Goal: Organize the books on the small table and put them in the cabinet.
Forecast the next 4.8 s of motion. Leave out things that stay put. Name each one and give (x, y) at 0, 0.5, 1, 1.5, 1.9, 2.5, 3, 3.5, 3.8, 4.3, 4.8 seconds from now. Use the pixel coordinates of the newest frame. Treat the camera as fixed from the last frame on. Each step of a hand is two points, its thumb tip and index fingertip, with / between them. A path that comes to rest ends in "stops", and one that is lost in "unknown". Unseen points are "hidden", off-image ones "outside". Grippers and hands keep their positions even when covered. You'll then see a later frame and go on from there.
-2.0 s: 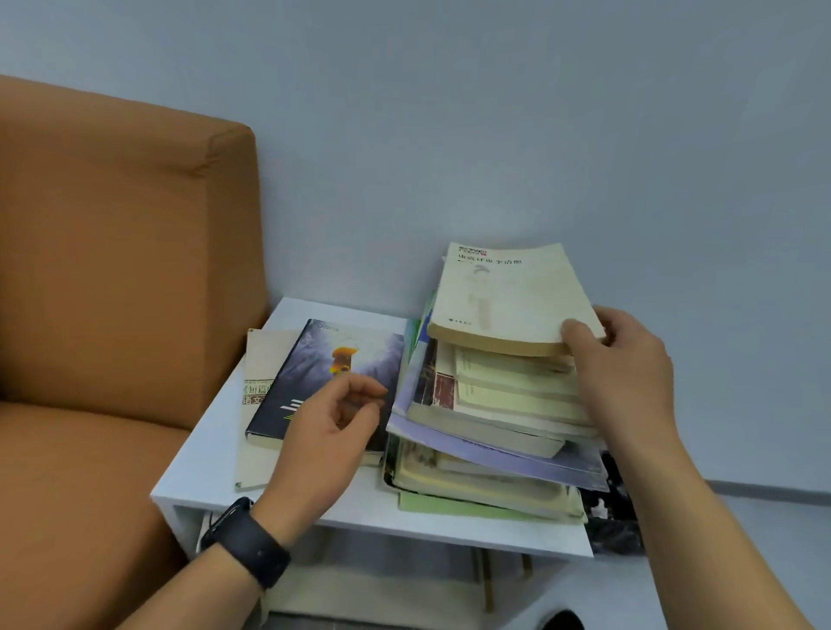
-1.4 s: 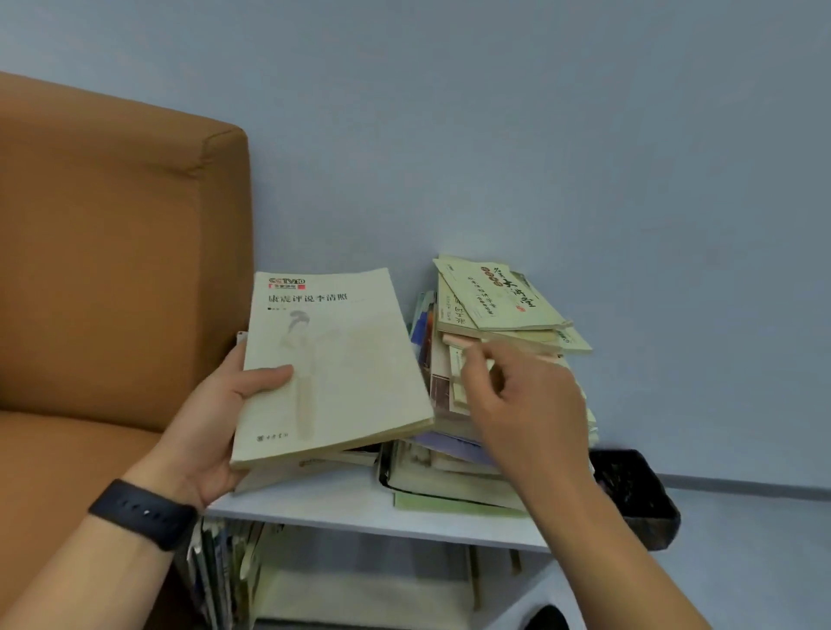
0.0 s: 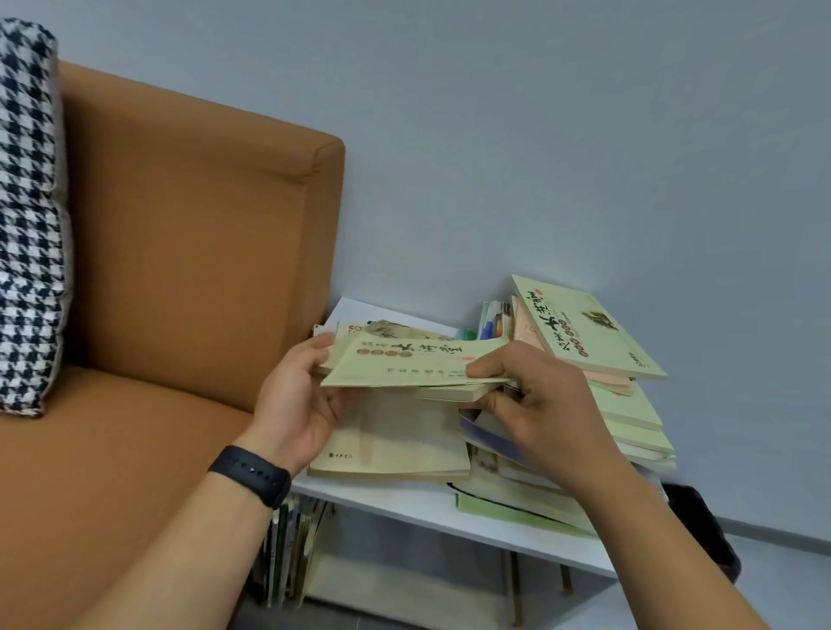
thin pale green booklet: (415, 362) (434, 336) (428, 358) (414, 369) (420, 373) (418, 378) (390, 384) (400, 381) (399, 394) stops
yellowish book with ink drawing: (403, 383) (366, 361) (390, 393) (369, 405) (371, 411) (365, 400) (356, 389) (346, 377) stops
green book with brown illustration: (584, 326) (584, 326) (584, 326) (584, 326) (584, 326) (584, 326) (584, 326) (584, 326) (568, 315) (524, 310) (423, 378)
left hand: (330, 351)/(343, 337) (294, 348)/(305, 334) (419, 409)/(426, 436) (359, 393)/(345, 384) (360, 407)/(339, 432) (368, 396)/(342, 398) (348, 404)/(335, 394) (361, 382)/(337, 381) (358, 392)/(334, 377) (353, 379)/(347, 353) (352, 361)/(352, 352)
right hand: (490, 392)/(470, 375) (470, 362)/(464, 343) (443, 388)/(439, 377) (388, 395)/(391, 371) (372, 403)/(383, 396) (393, 420)/(396, 367) (354, 438)/(368, 423) (350, 439)/(366, 412) (535, 322)/(548, 299) (553, 344)/(540, 350) (547, 337)/(517, 341)

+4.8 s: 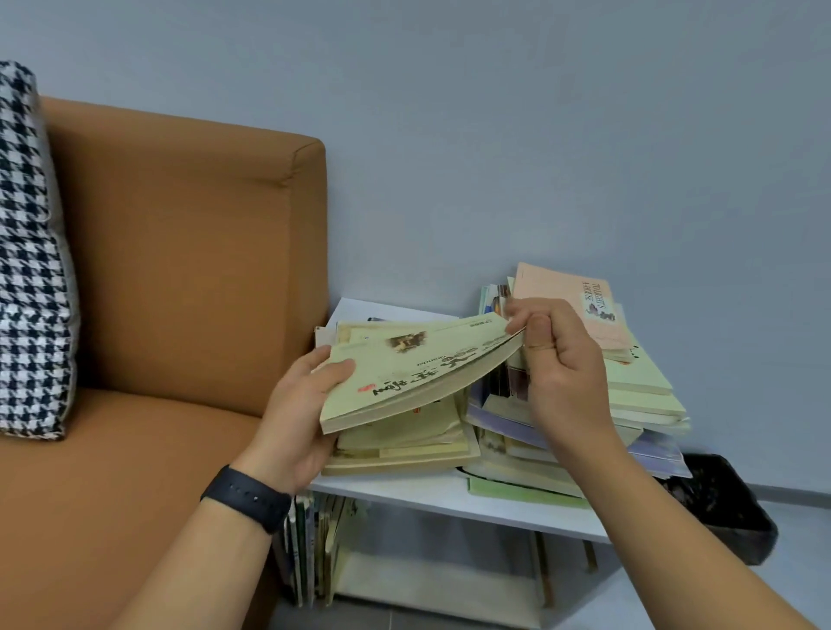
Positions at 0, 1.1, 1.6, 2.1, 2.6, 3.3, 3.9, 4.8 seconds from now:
thin pale green booklet: (405, 422) (405, 422) (442, 349) (453, 313) (384, 386) (401, 379) (377, 384) (331, 325)
green book with brown illustration: (418, 364) (259, 296) (241, 305) (375, 384) (377, 453) stops
pink booklet: (574, 301) (574, 301) (574, 301) (574, 301) (574, 301) (561, 306) (441, 324) (399, 379)
left hand: (349, 355)/(350, 347) (258, 319)/(222, 281) (236, 321)/(212, 301) (346, 368)/(355, 342) (345, 364)/(366, 347) (380, 373)/(369, 351) (351, 380)/(337, 365) (296, 342)/(276, 332)
right hand: (537, 309)/(507, 317) (390, 475)/(405, 410) (481, 347)/(476, 311) (495, 323)/(491, 285) (411, 440)/(383, 430) (518, 341)/(536, 321) (426, 343)/(436, 348) (364, 427)/(386, 440)

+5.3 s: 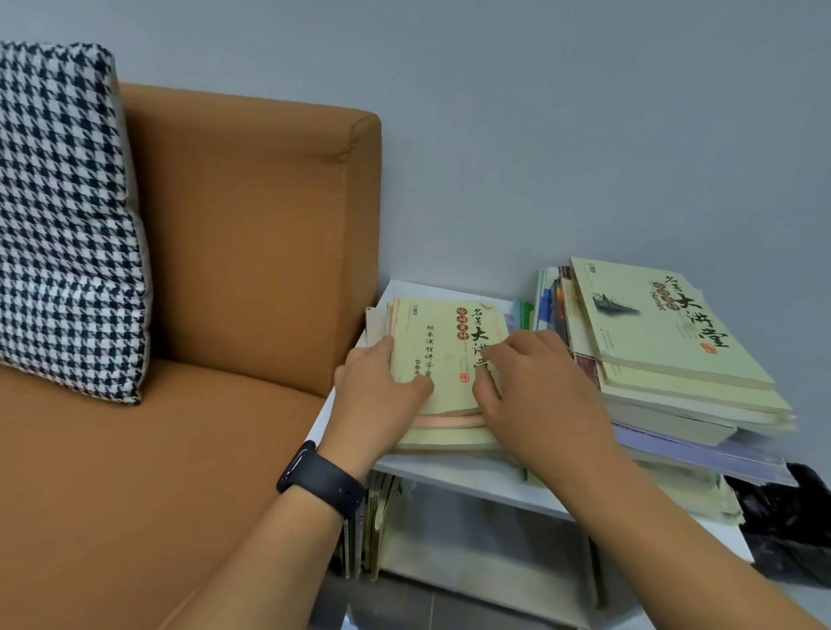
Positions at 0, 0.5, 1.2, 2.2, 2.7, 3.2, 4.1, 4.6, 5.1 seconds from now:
cream CCTV10 paperback: hidden hidden hidden (451, 220) (448, 223) (435, 213) (531, 518) (496, 530) hidden
thin pale green booklet: (448, 355) (448, 354) (438, 328) (456, 315) (450, 341) (438, 359) outside outside (446, 542)
green book with brown illustration: (448, 436) (448, 436) (434, 428) (445, 243) (449, 245) (439, 231) hidden hidden hidden
pink booklet: (448, 420) (448, 420) (425, 410) (377, 286) (456, 266) (446, 250) (515, 581) hidden hidden
left hand: (426, 375)/(424, 352) (411, 365)/(414, 360) (419, 365)/(417, 330) (435, 349)/(388, 297) (451, 350)/(373, 284) (426, 363)/(386, 301) (530, 535)/(523, 514) (505, 619)/(483, 539) (453, 496)/(435, 473)
right hand: (481, 366)/(486, 363) (477, 377)/(493, 356) (477, 364)/(476, 325) (478, 331)/(497, 295) (475, 328)/(505, 293) (480, 338)/(502, 299) outside/(584, 574) (514, 612)/(511, 551) (452, 514)/(441, 525)

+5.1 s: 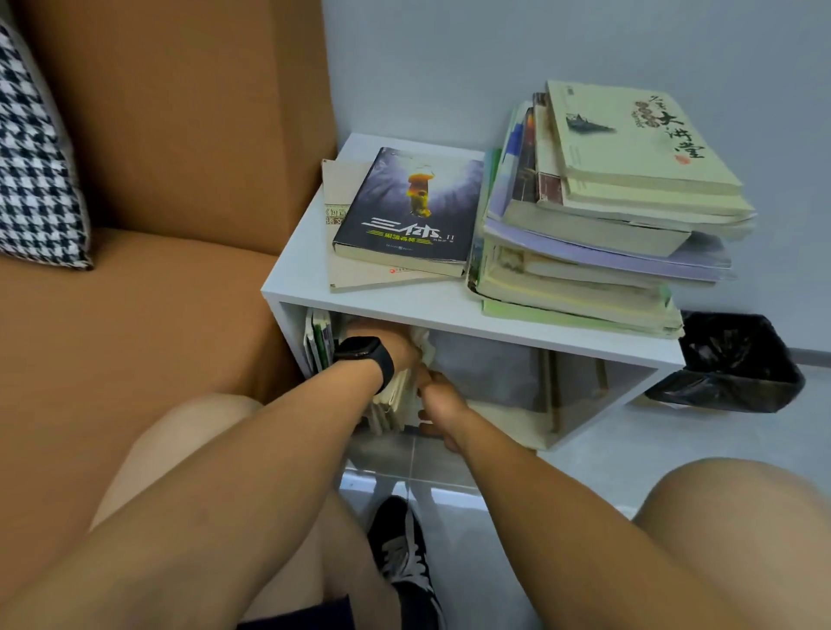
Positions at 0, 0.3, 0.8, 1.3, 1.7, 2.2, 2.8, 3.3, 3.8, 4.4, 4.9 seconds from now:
green Hamlet book with castle picture: (636, 136) (636, 136) (636, 136) (636, 136) (636, 136) (636, 136) (636, 136) (636, 136) (636, 134) (671, 126) (507, 171)
left hand: (420, 343)/(404, 327) (409, 333)/(399, 321) (393, 332)/(388, 333) (392, 366)/(385, 360) (381, 369)/(372, 370) (376, 381)/(399, 349) (390, 287)/(411, 285) (476, 174)/(499, 154) (493, 233)/(521, 182) (490, 198)/(515, 180) (472, 204)/(489, 184)
right hand: (420, 361)/(412, 373) (412, 362)/(403, 374) (395, 355)/(383, 373) (399, 341)/(401, 347) (397, 355)/(411, 346) (419, 392)/(420, 384) (424, 317)/(415, 325) (641, 164)/(628, 144) (667, 154)/(725, 139) (781, 106)/(744, 110) (650, 135)/(640, 185)

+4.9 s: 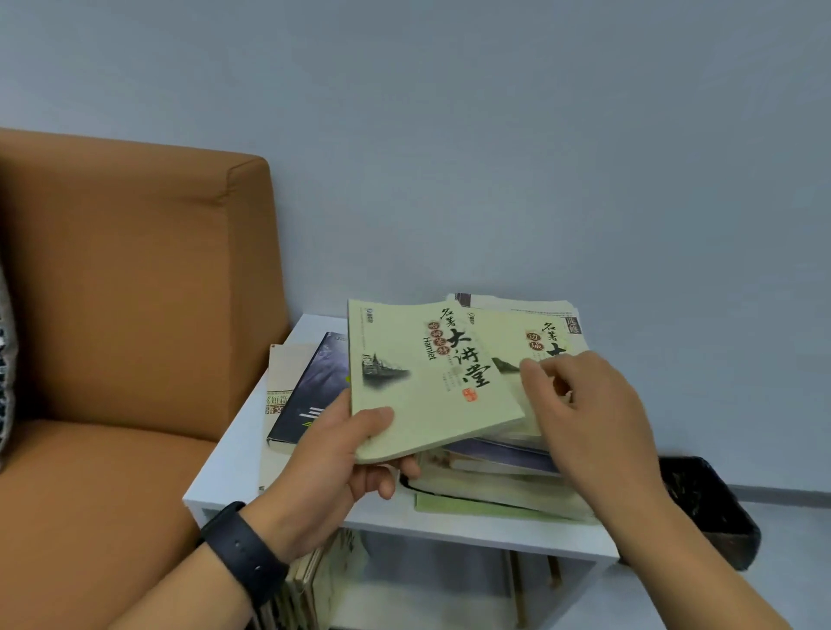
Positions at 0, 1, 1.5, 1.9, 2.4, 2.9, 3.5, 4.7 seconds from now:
green Hamlet book with castle picture: (426, 374) (454, 343) (535, 426) (565, 447) (490, 469) (358, 460) (302, 289) outside
green book with dark hillside picture: (526, 353) (622, 324) (539, 355) (561, 362) (500, 339) (349, 323) (304, 377) outside
white book with maroon corners: (519, 307) (519, 307) (466, 345) (480, 389) (414, 302) (320, 181) (302, 259) (357, 551)
left hand: (391, 414)/(407, 393) (402, 345)/(419, 329) (488, 376)/(491, 343) (442, 385)/(451, 358) (429, 363)/(425, 318) (311, 352)/(306, 313) (280, 366)/(268, 339) outside
right hand: (529, 360)/(532, 395) (654, 355)/(643, 360) (574, 368)/(569, 365) (608, 374)/(589, 378) (567, 368)/(550, 344) (403, 360)/(409, 316) (332, 395)/(356, 354) outside/(424, 629)

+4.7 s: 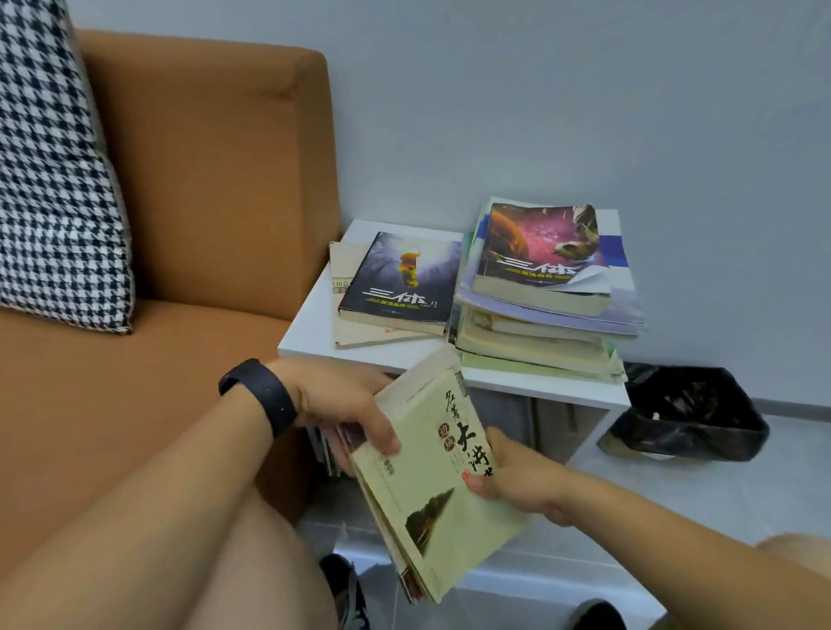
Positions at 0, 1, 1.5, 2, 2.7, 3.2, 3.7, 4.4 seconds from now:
green Hamlet book with castle picture: (396, 520) (352, 556) (360, 541) (411, 437) hidden hidden hidden hidden
green book with dark hillside picture: (444, 483) (369, 547) (376, 528) (420, 431) (387, 447) hidden hidden hidden
white book with maroon corners: (418, 379) (345, 571) (352, 555) (403, 450) hidden hidden hidden hidden
left hand: (389, 450)/(408, 435) (363, 517)/(350, 504) (367, 508)/(356, 502) (408, 405)/(400, 422) (373, 393)/(375, 397) (396, 446)/(396, 377) (385, 431)/(392, 411) (387, 415)/(391, 411)
right hand: (461, 483)/(465, 453) (356, 388)/(374, 405) (436, 411)/(447, 398) (490, 426)/(504, 398) (411, 397)/(420, 395) (391, 399)/(386, 405) (414, 418)/(406, 424) (402, 437)/(392, 445)

